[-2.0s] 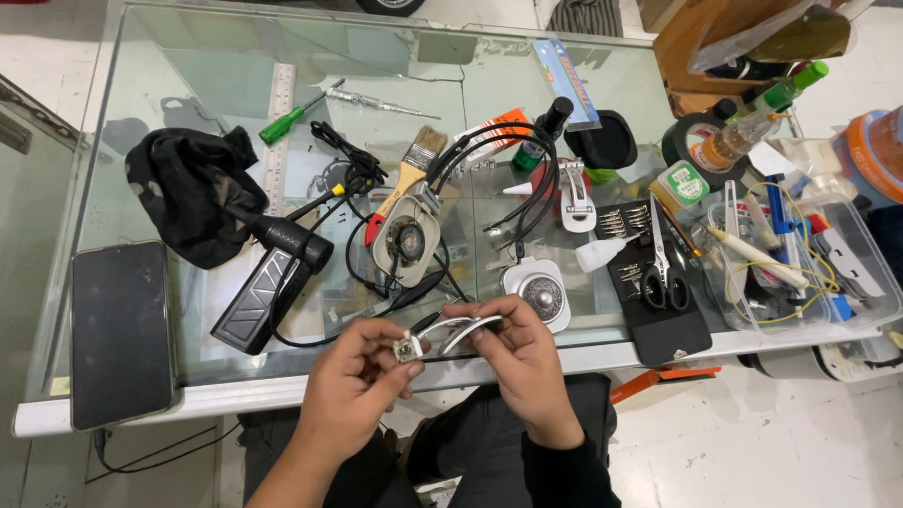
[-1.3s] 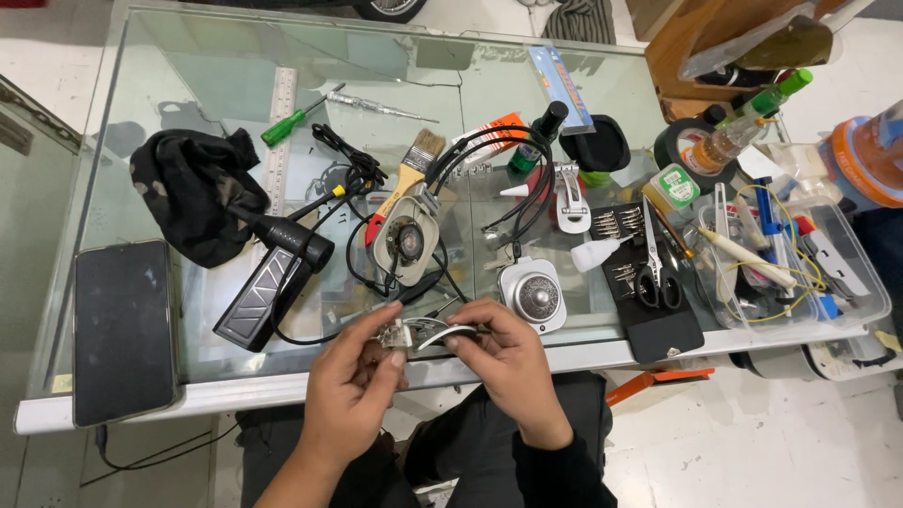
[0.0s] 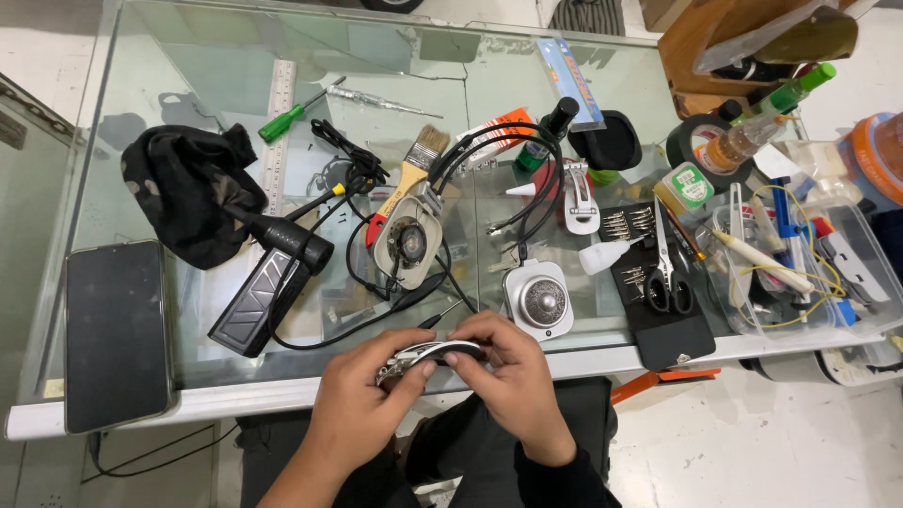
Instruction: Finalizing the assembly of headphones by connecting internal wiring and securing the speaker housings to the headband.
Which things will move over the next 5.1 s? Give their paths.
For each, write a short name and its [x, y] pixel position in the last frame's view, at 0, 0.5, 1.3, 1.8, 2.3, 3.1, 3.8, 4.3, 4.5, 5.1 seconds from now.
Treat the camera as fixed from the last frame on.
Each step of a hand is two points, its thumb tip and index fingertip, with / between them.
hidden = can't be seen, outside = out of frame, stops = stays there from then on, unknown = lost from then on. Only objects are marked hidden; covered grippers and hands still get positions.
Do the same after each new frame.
curved silver headphone bracket: [430, 354] [432, 351] [207, 276] [219, 283] [200, 300] stops
silver earcup with black wire headband: [409, 238] [409, 238] [409, 238] [409, 238] [415, 240] [450, 273] [426, 283] [415, 291] [411, 283] [418, 281]
left hand: [428, 365]/[434, 339] [430, 365]/[431, 331] [182, 304]/[197, 260] [217, 344]/[213, 273] [399, 249]/[382, 221] [447, 325]/[441, 293] [425, 256]/[431, 225] [395, 241]/[415, 222] [414, 249]/[410, 215] [423, 260]/[409, 215]
right hand: [450, 352]/[451, 341] [451, 349]/[452, 337] [467, 336]/[452, 327] [466, 338]/[448, 334] [439, 274]/[453, 230] [486, 243]/[484, 222] [455, 264]/[451, 226] [442, 259]/[441, 219] [435, 254]/[428, 218] [427, 253]/[428, 230]

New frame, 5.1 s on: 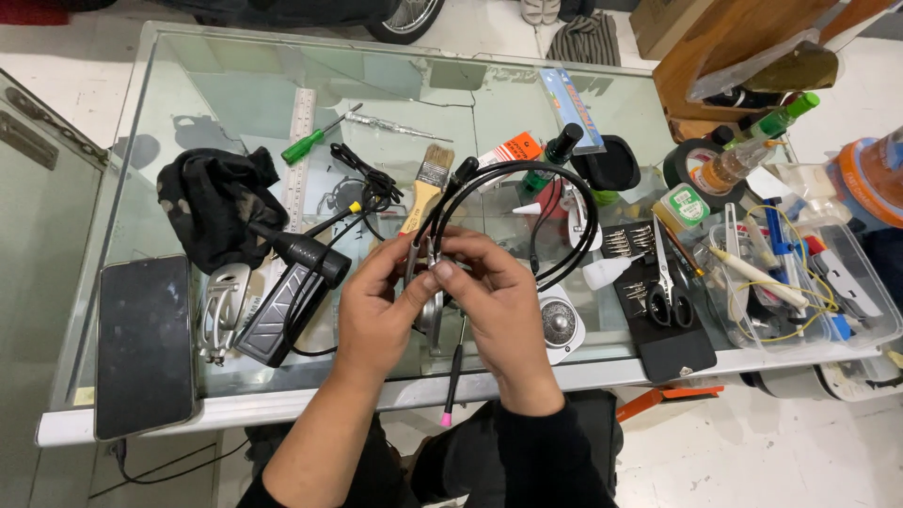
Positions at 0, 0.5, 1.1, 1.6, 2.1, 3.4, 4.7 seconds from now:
silver earcup with black wire headband: [429, 294] [423, 295] [430, 300] [433, 303] [434, 303] [428, 301] [396, 304]
black precision screwdriver with pink cap: [454, 375] [454, 375] [454, 375] [454, 375] [454, 375] [454, 375] [438, 363]
left hand: [436, 272]/[422, 231] [430, 266]/[420, 231] [427, 264]/[421, 232] [430, 266]/[414, 228] [415, 258]/[414, 223] [307, 205]/[309, 194] [433, 376]/[407, 392]
right hand: [439, 266]/[440, 244] [439, 252]/[435, 242] [457, 257]/[449, 236] [465, 262]/[455, 237] [458, 268]/[455, 236] [454, 283]/[458, 231] [410, 295]/[454, 226]

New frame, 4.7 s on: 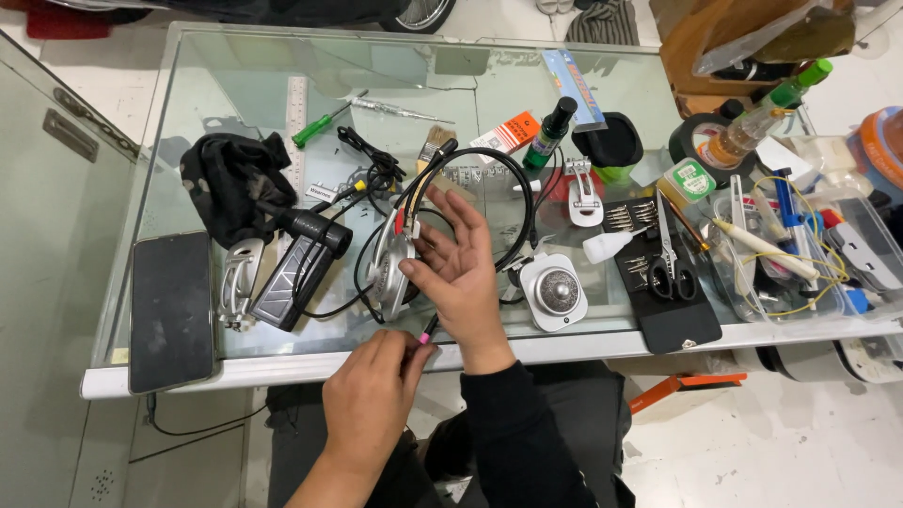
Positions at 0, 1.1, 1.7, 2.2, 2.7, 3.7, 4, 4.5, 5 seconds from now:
silver earcup with black wire headband: [392, 272] [383, 267] [387, 269] [388, 272] [388, 272] [386, 271] [389, 274] [402, 272] [413, 274]
left hand: [431, 345]/[406, 359] [369, 304]/[359, 275] [381, 308]/[366, 283] [386, 310]/[367, 287] [389, 312]/[369, 287] [388, 313]/[365, 284] [394, 313]/[367, 287] [426, 315]/[365, 254] [437, 289]/[405, 226]
right hand: [405, 263]/[447, 197] [425, 239]/[442, 200] [409, 236]/[419, 212] [414, 234]/[419, 214] [420, 235]/[420, 219] [421, 230]/[421, 214] [425, 229]/[423, 216] [450, 240]/[445, 219] [457, 224]/[452, 223]

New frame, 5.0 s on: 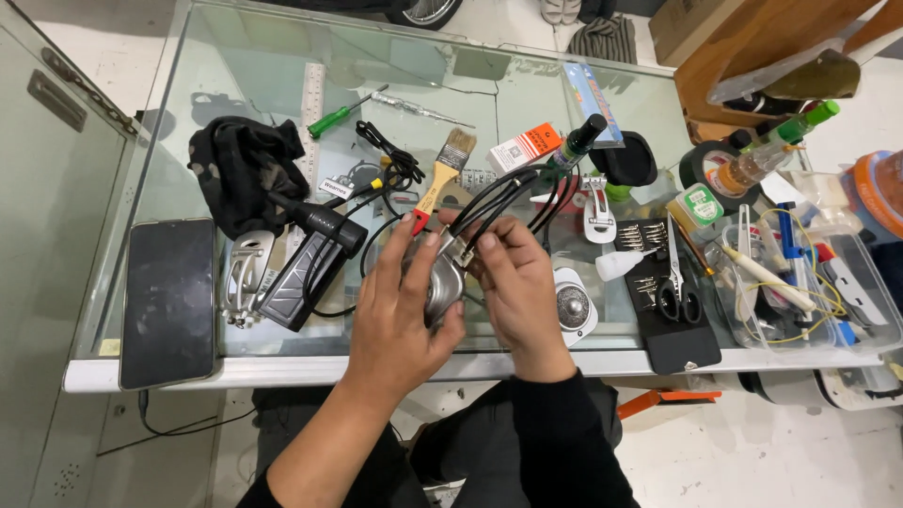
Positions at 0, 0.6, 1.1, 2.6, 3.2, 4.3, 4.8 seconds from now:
silver earcup with black wire headband: [437, 282] [426, 247] [430, 250] [439, 226] [426, 241] stops
left hand: [459, 299]/[437, 234] [432, 264]/[457, 239] [429, 265]/[455, 239] [445, 242]/[440, 244] [438, 246]/[437, 194] [427, 231]/[434, 224] [425, 234]/[436, 222]
right hand: [485, 234]/[479, 232] [474, 219]/[469, 219] [465, 218]/[461, 227] [456, 208]/[449, 204] [490, 213]/[468, 211] [498, 201]/[527, 156] [460, 207]/[456, 196]

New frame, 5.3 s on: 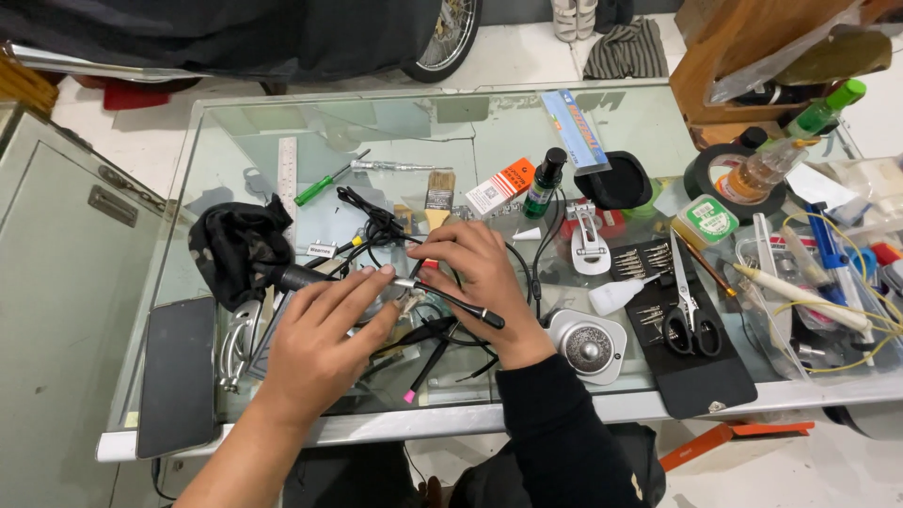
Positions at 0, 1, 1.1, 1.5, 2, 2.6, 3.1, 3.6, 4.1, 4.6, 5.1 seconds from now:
silver earcup with black wire headband: [384, 294] [380, 297] [381, 298] [378, 294] [397, 290] [399, 293] [400, 298] [403, 298] [403, 299] [404, 303] [400, 313]
left hand: [382, 308]/[401, 305] [382, 314]/[367, 258] [407, 316]/[362, 254] [417, 311]/[360, 252] [410, 299]/[370, 264] [406, 302]/[375, 272] [416, 309]/[379, 273] [414, 305]/[378, 276] [407, 302]/[379, 277] [409, 310]/[382, 279] [417, 324]/[386, 288]
right hand: [418, 264]/[409, 253] [446, 237]/[432, 229] [447, 234]/[435, 225] [459, 274]/[458, 248] [432, 282]/[435, 280] [440, 288]/[435, 295] [443, 277]/[441, 307] [443, 280]/[438, 316] [441, 278]/[440, 308] [442, 279]/[438, 314] [440, 286]/[438, 324]

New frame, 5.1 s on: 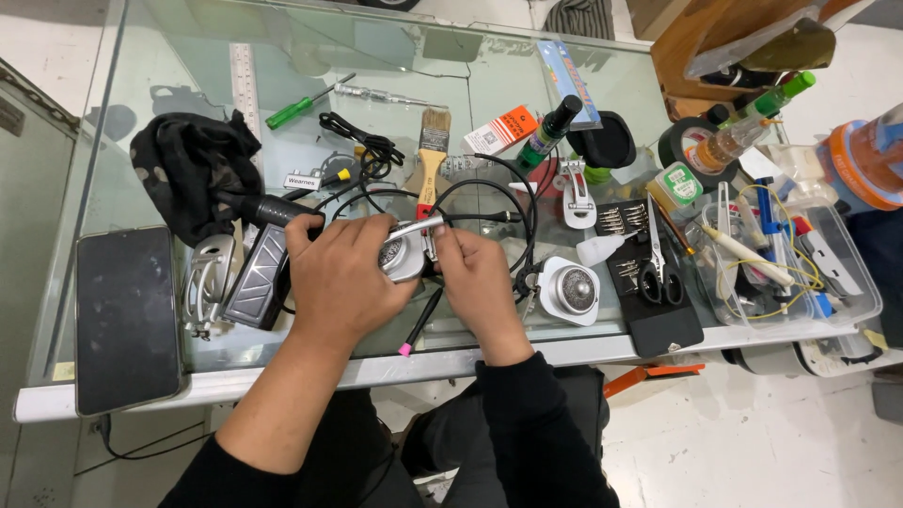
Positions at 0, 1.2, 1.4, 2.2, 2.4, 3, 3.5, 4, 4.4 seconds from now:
silver earcup with black wire headband: [402, 253] [394, 246] [395, 242] [413, 244] [412, 248] [411, 253] [422, 254] [424, 264] [411, 252]
left hand: [424, 264]/[393, 224] [417, 243]/[388, 209] [411, 240]/[392, 208] [385, 223]/[404, 212] [400, 209]/[404, 191] [417, 203]/[421, 207] [400, 248]/[396, 201] [456, 295]/[412, 233] [441, 284]/[412, 220]
right hand: [442, 228]/[436, 267] [482, 228]/[446, 252] [454, 238]/[444, 218] [438, 234]/[431, 231] [440, 227]/[432, 230] [425, 241]/[428, 253] [444, 234]/[444, 248] [452, 240]/[431, 215] [464, 255]/[455, 217]

